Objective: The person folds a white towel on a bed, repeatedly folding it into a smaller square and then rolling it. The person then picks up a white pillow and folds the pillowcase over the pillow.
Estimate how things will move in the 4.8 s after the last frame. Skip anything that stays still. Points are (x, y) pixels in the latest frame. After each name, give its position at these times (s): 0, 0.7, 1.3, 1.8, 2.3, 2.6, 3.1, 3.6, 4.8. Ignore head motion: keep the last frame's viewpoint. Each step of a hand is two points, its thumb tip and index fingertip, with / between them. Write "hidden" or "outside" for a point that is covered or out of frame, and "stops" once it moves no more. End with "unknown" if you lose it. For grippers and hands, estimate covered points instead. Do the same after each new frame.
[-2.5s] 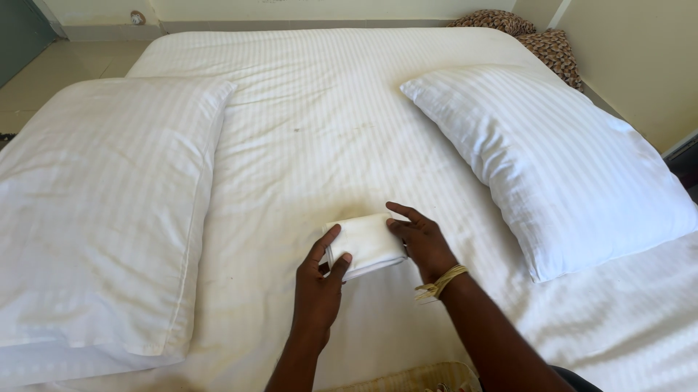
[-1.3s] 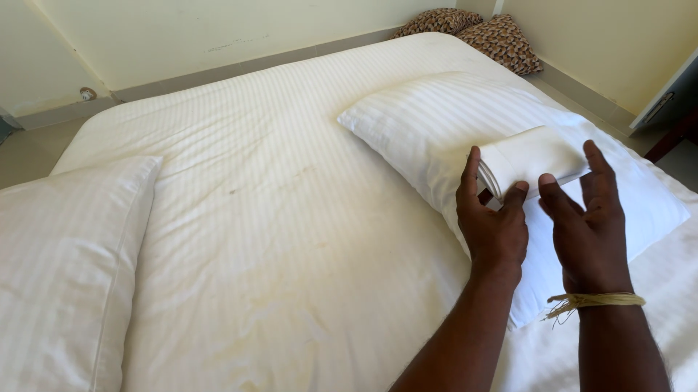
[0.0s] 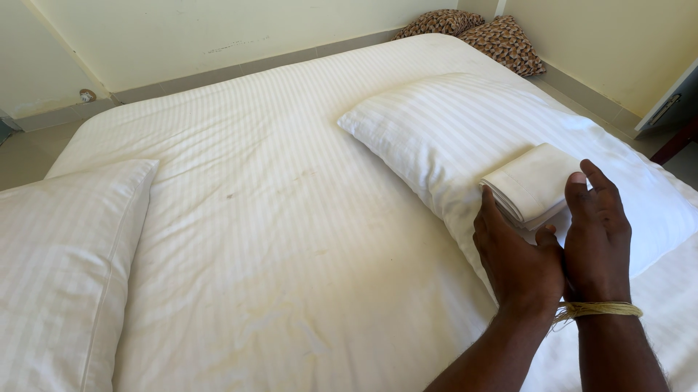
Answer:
white pillow in loose striped pillowcase: (60, 281) (60, 281) (60, 281) (60, 281) (60, 281) (60, 281) (60, 281) (53, 295) (135, 273)
left hand: (548, 230)/(483, 188) (527, 240)/(467, 193) (392, 272)/(337, 213) (215, 371)/(161, 287) outside outside outside outside outside
right hand: (577, 176)/(583, 165) (540, 178)/(594, 162) (374, 239)/(415, 185) (172, 352)/(229, 255) outside/(9, 346) outside outside outside/(68, 340) (73, 371)/(152, 298)

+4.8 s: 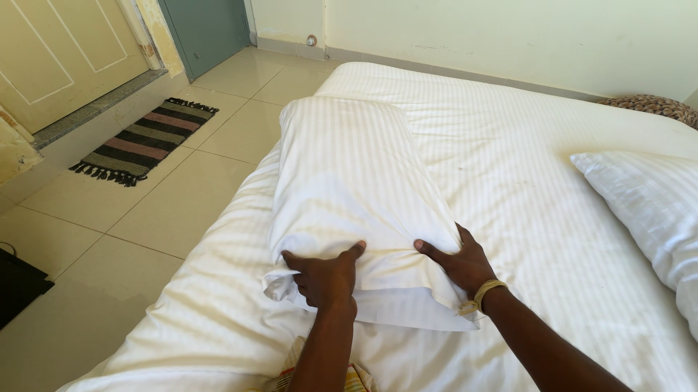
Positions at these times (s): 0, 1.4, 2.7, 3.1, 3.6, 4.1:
white pillow in loose striped pillowcase: (358, 196) (486, 231) (487, 233) (476, 215) (478, 216) (474, 219)
left hand: (361, 244)/(280, 258) (468, 355)/(421, 281) outside/(470, 331) (471, 352)/(451, 295) (447, 334)/(427, 285) (447, 325)/(428, 281)
right hand: (415, 244)/(441, 225) (564, 309)/(610, 296) (569, 361)/(599, 294) (542, 328)/(574, 272) (543, 345)/(569, 293) (519, 357)/(572, 299)

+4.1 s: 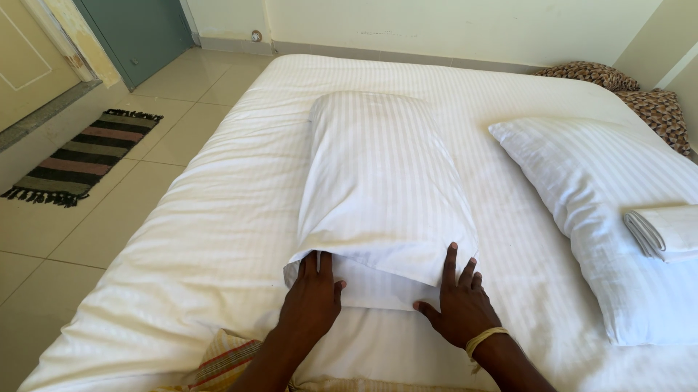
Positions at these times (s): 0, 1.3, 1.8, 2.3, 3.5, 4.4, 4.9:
left hand: (344, 284)/(326, 247) (338, 306)/(322, 262) (342, 305)/(325, 270) (355, 303)/(349, 263) (378, 319)/(378, 280) (378, 309)/(379, 285) (377, 309)/(379, 285)
right hand: (413, 303)/(456, 245) (363, 307)/(352, 266) (359, 311)/(345, 275) (371, 297)/(355, 265) (399, 314)/(398, 266) (463, 285)/(469, 255) (459, 277)/(464, 271)

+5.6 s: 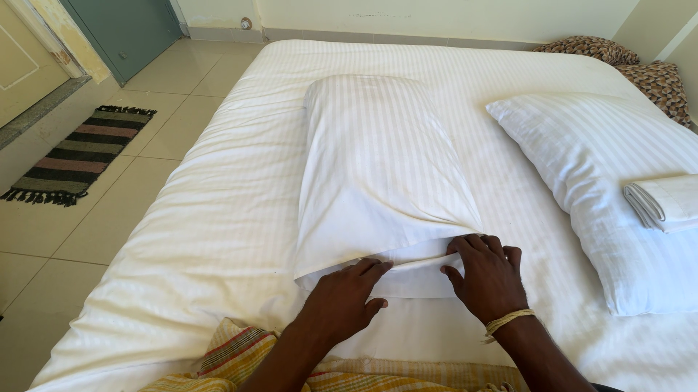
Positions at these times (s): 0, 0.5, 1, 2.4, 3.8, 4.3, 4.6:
left hand: (384, 306)/(385, 267) (383, 316)/(385, 268) (369, 308)/(368, 267) (350, 312)/(317, 275) (342, 266)/(326, 262) (333, 262)/(337, 260) (355, 258)/(359, 254)
right hand: (445, 272)/(455, 256) (438, 289)/(452, 272) (407, 297)/(404, 273) (386, 320)/(375, 276) (335, 319)/(330, 278) (337, 315)/(334, 274) (338, 316)/(331, 291)

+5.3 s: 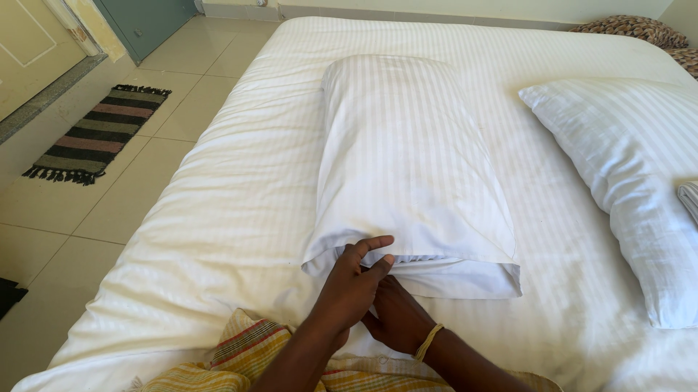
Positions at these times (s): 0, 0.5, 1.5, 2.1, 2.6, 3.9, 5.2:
white pillow in loose striped pillowcase: (407, 167) (408, 167) (407, 165) (409, 170) (409, 171) (412, 167) (420, 171)
left hand: (393, 259)/(392, 241) (362, 246)/(358, 255) (373, 234)/(353, 230) (353, 250)/(342, 242) (354, 245)/(344, 241) (382, 254)/(351, 245) (500, 301)/(500, 275)
right hand: (360, 316)/(353, 283) (357, 324)/(350, 294) (355, 329)/(348, 305) (361, 313)/(353, 265) (440, 309)/(428, 268) (480, 299)/(508, 269) (485, 310)/(503, 279)

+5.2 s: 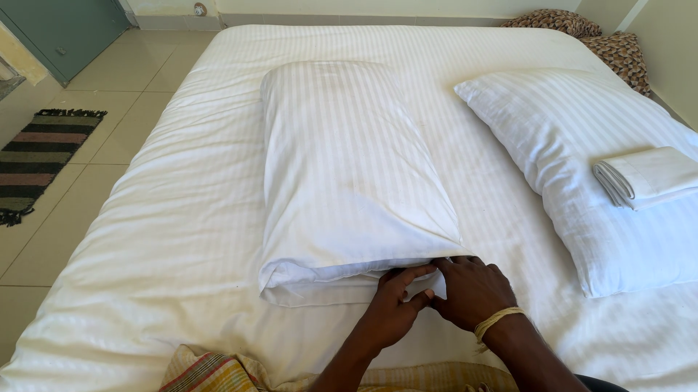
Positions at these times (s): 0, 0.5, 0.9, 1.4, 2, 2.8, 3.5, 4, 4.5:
left hand: (433, 294)/(434, 268) (431, 289)/(420, 257) (431, 281)/(422, 255) (440, 287)/(419, 250) (425, 279)/(404, 247) (402, 318)/(375, 261) (363, 301)/(337, 251) (353, 287)/(317, 232) (354, 308)/(331, 233)
right hand: (424, 304)/(442, 270) (427, 308)/(440, 266) (433, 309)/(443, 270) (431, 318)/(439, 264) (433, 281)/(443, 261) (452, 226)/(464, 222) (430, 237)/(445, 233) (413, 256)/(438, 216) (405, 277)/(417, 251)

